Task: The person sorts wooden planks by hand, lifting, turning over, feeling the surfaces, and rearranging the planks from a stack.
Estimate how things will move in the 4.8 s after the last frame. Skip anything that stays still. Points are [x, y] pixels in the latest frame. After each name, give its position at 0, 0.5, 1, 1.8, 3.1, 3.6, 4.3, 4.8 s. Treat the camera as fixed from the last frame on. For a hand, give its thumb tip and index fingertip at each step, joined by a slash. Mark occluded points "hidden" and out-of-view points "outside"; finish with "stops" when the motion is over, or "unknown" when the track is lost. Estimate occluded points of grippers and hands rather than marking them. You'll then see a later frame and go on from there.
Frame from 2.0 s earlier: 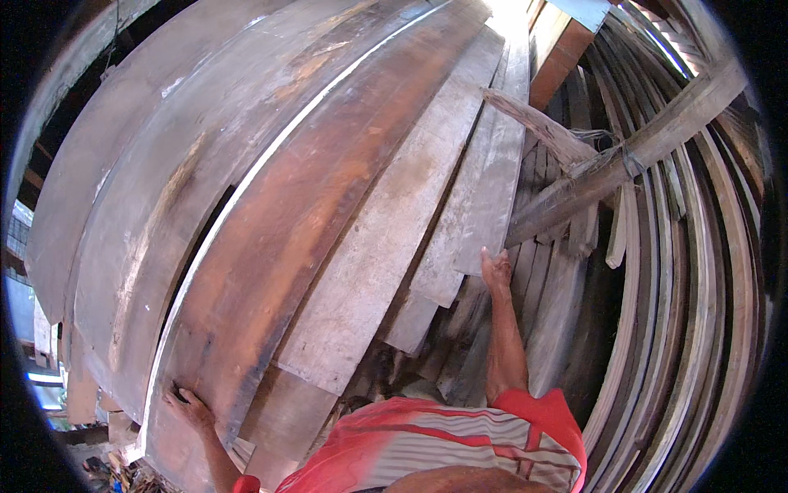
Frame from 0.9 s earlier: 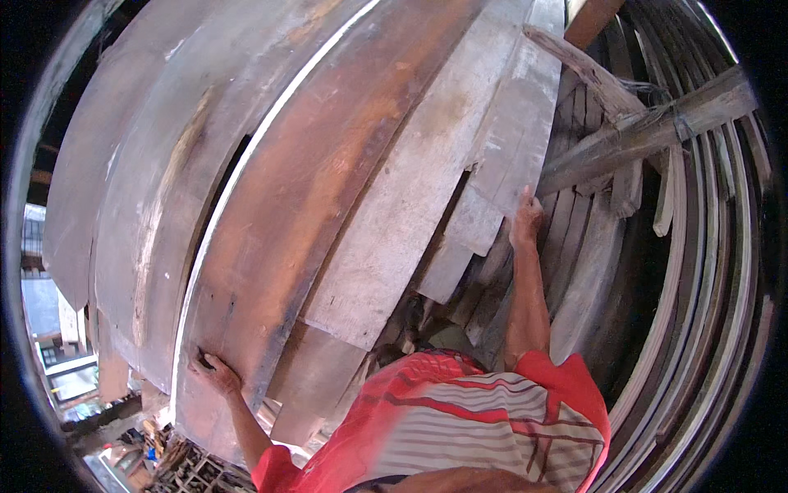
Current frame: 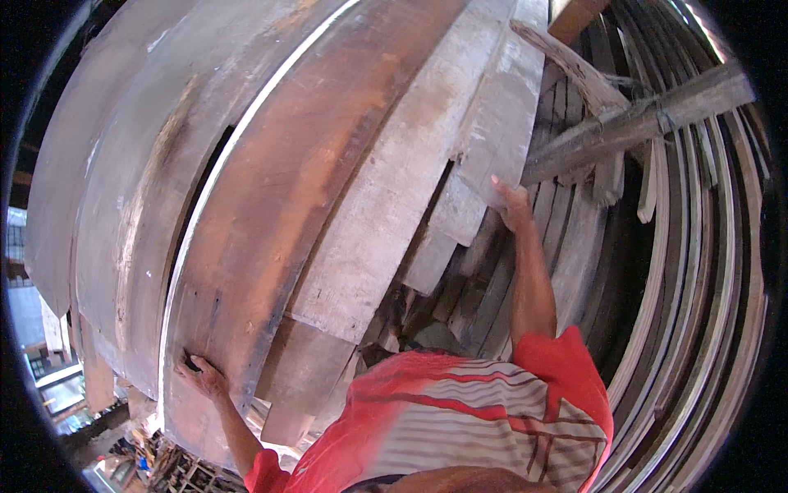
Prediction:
narrow grey plank: [506, 111] [515, 110] [516, 101] [497, 124] [508, 111] [493, 120] stops
wide pale weathered plank: [394, 173] [394, 173] [394, 173] [394, 173] [420, 138] [418, 143] [386, 189] [403, 180]
left hand: [192, 356]/[181, 351] [426, 232]/[412, 221] [469, 156]/[471, 169] [374, 291]/[356, 272] [319, 317]/[312, 323] [317, 317]/[314, 321] [304, 407]/[291, 418] [295, 400]/[297, 393]
right hand: [496, 182]/[501, 177] [495, 172]/[497, 168] [498, 163]/[496, 159] [479, 177]/[498, 174] [450, 198]/[471, 189] [380, 270]/[403, 245] [388, 262]/[410, 238] [385, 270]/[401, 246]

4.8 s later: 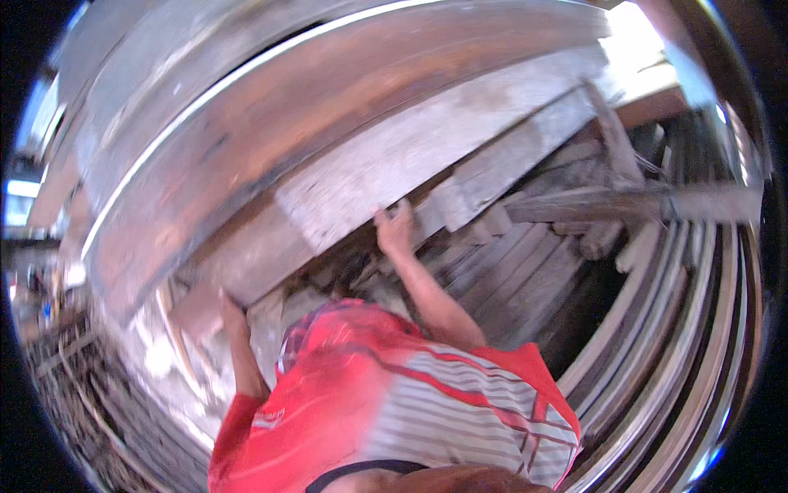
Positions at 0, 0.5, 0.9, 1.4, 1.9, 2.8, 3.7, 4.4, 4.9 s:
wide reddish-brown plank with one white side: [314, 111] [314, 111] [314, 111] [297, 108] [330, 82] [306, 45] [268, 23] [225, 47] [283, 14]
wide pale weathered plank: [431, 142] [427, 130] [418, 138] [418, 138] [418, 138] [418, 138] [418, 138] [418, 138] [404, 128]
left hand: [222, 292]/[226, 290] [221, 295]/[227, 293] [191, 284]/[160, 268] [162, 265]/[156, 234] [145, 280]/[139, 239] [94, 277]/[100, 216] [67, 231]/[57, 207] [106, 174]/[82, 158] [307, 237]/[291, 228]
right hand: [374, 207]/[397, 198] [371, 215]/[397, 203] [359, 213]/[375, 183] [274, 209]/[263, 173] [283, 157]/[266, 135] [264, 101]/[263, 92] [197, 48]/[240, 13] [269, 72]/[286, 40] [399, 202]/[411, 203]

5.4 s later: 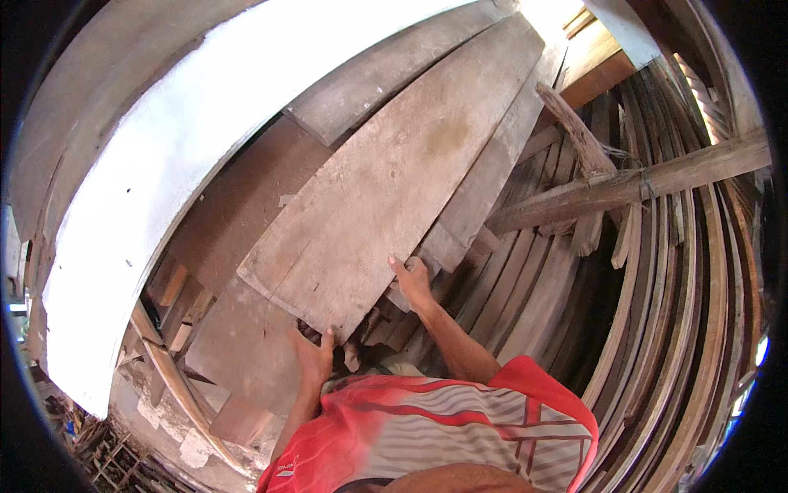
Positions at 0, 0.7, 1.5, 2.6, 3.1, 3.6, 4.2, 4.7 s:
wide pale weathered plank: [400, 166] [375, 211] [400, 180] [408, 177] [396, 170] [424, 136] [424, 98] [322, 123]
left hand: [327, 332]/[296, 319] [345, 343]/[310, 326] [315, 332]/[322, 328] [304, 341]/[324, 330] [283, 340]/[303, 339] [268, 337]/[278, 326] [187, 295]/[232, 281] [170, 273]/[200, 257]
right hand: [390, 256]/[397, 262] [397, 259]/[400, 259] [401, 246]/[394, 248] [441, 246]/[413, 249] [469, 208]/[440, 199] [512, 170]/[457, 139] [497, 99]/[452, 82] [417, 67]/[416, 56]

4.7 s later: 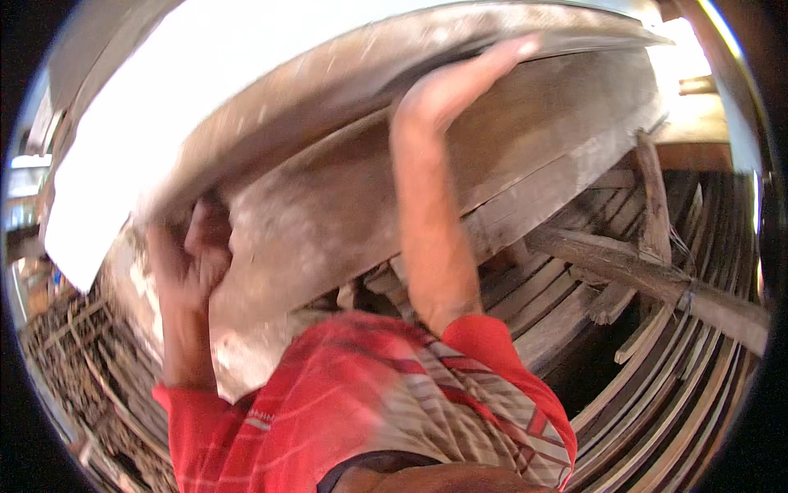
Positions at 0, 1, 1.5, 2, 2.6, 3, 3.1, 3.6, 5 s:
wide pale weathered plank: [369, 74] [393, 61] stops
long wide dark brown plank: [369, 197] [369, 197] [417, 180] [397, 189] [374, 137] [329, 125] [327, 125] [253, 187] [345, 154]
left hand: [173, 187]/[205, 178] [254, 203]/[220, 183] [219, 302]/[221, 302] [192, 303]/[208, 303] [141, 280]/[159, 306] [97, 238]/[119, 254] [124, 266]/[114, 249] [150, 257]/[119, 252] [166, 217]/[134, 193]
right hand: [509, 46]/[515, 33] [444, 196]/[471, 193] [431, 217]/[413, 212] [460, 228]/[431, 216] [500, 136]/[479, 111] [474, 77]/[454, 88] [474, 75]/[451, 83] [424, 63]/[487, 58] [309, 64]/[352, 16]

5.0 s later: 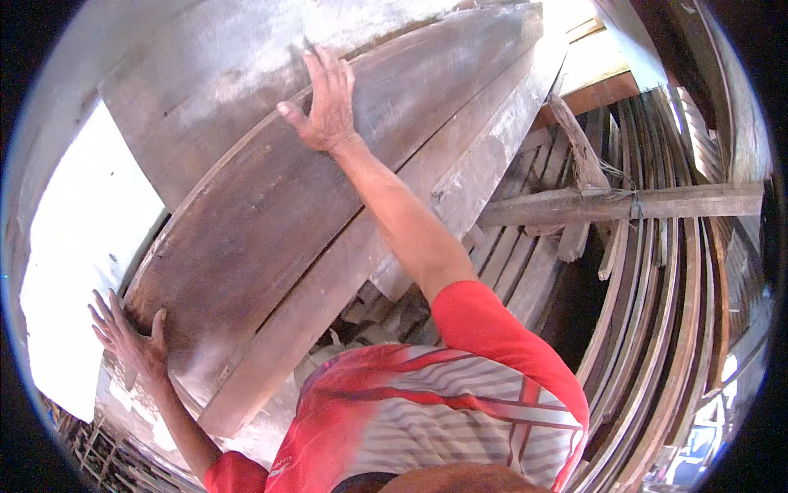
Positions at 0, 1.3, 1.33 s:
long wide dark brown plank: [314, 191] [297, 233] [297, 233]
left hand: [151, 305]/[110, 286] [253, 408]/[267, 397] [250, 411]/[263, 395]
right hand: [275, 106]/[308, 54] [361, 292]/[362, 302] [359, 296]/[359, 305]

